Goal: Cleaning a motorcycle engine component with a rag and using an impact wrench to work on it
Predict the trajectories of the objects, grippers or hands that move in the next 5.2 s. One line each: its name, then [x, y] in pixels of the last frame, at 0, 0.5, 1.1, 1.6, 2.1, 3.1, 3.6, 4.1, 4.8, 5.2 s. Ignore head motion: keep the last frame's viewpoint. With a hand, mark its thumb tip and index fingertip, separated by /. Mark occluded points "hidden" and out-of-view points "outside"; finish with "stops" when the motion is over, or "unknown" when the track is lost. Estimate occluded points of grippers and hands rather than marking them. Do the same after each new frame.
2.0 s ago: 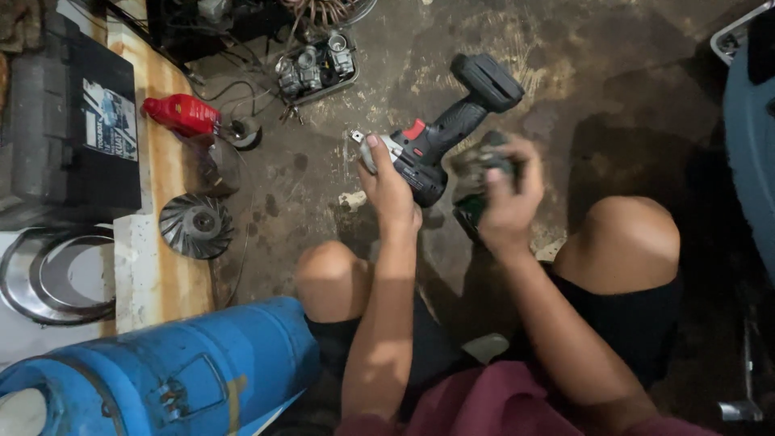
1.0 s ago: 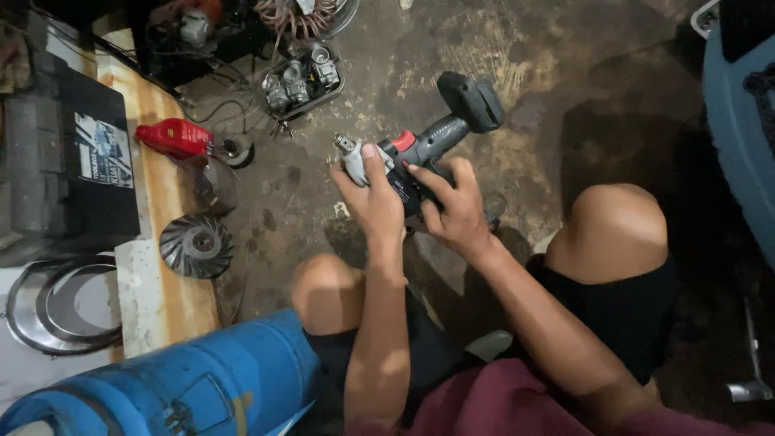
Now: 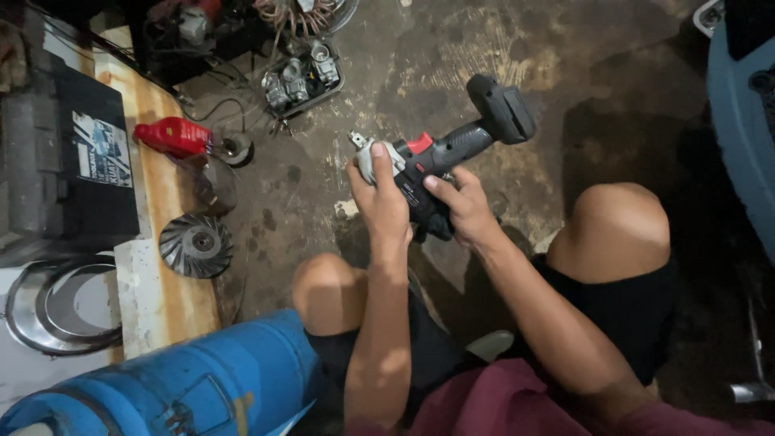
black and silver cordless impact wrench: [436, 155] [430, 157] [421, 155] [430, 160] [461, 162] [399, 196] [400, 156] [337, 176] [348, 177] [345, 180]
dirty patterned rag: [436, 218] [449, 203] [455, 183] [461, 183] [483, 179] [452, 216] [450, 215] [438, 243] [456, 256] [487, 229]
left hand: [383, 142]/[377, 149] [370, 153]/[370, 152] [363, 159]/[350, 151] [365, 173]/[365, 164] [414, 162]/[404, 157] [398, 200]/[358, 173] [395, 232]/[393, 182] [345, 154]/[369, 173] [359, 166]/[372, 171] [360, 169]/[367, 168]
right hand: [430, 181]/[428, 166] [462, 177]/[464, 153] [461, 172]/[475, 158] [449, 178]/[482, 169] [467, 153]/[460, 174] [415, 214]/[424, 153] [436, 202]/[429, 185] [425, 208]/[432, 208] [448, 233]/[459, 224] [470, 231]/[501, 203]

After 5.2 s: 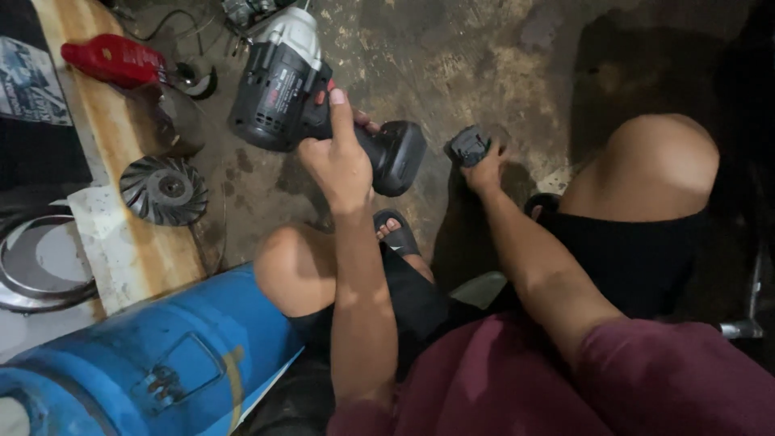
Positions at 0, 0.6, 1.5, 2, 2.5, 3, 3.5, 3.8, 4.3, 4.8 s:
black and silver cordless impact wrench: [320, 114] [6, 196] hidden [424, 101] [440, 130] [438, 135] [440, 142] [451, 159] stops
dirty patterned rag: [482, 167] [460, 115] [475, 147] [571, 81] [550, 75] [524, 79] [506, 97] [519, 100] [471, 133] [547, 56]
black battery pack with yellow label: [467, 147] [382, 60] [433, 72] outside outside outside hidden hidden hidden hidden
left hand: [338, 98]/[348, 97] [245, 99]/[265, 104] [355, 42]/[359, 74] [402, 98]/[403, 94] [447, 133]/[433, 150] [446, 138]/[431, 156] [430, 151]/[417, 159] [395, 119]/[392, 123] [422, 56]/outside [488, 74]/outside
right hand: [463, 169]/[498, 138] [452, 64]/[456, 65] [506, 89]/[475, 87] outside outside/[565, 2] outside [529, 15]/outside [526, 29]/outside [457, 89]/[463, 26] outside

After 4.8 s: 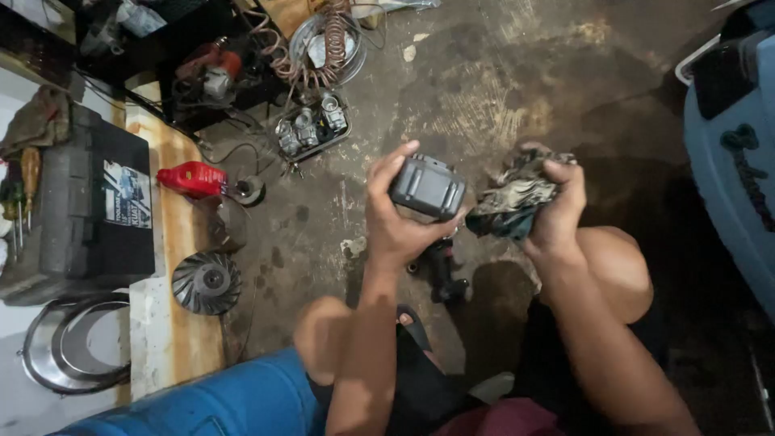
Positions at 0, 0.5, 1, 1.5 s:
dirty patterned rag: [513, 196] [460, 187] [469, 176] [519, 175]
left hand: [467, 212]/[405, 159] [453, 193]/[428, 160] [461, 204]/[429, 168] [449, 230]/[392, 164]
right hand: [557, 156]/[540, 145] [439, 202]/[451, 167] [441, 171]/[449, 158] [554, 162]/[529, 147]

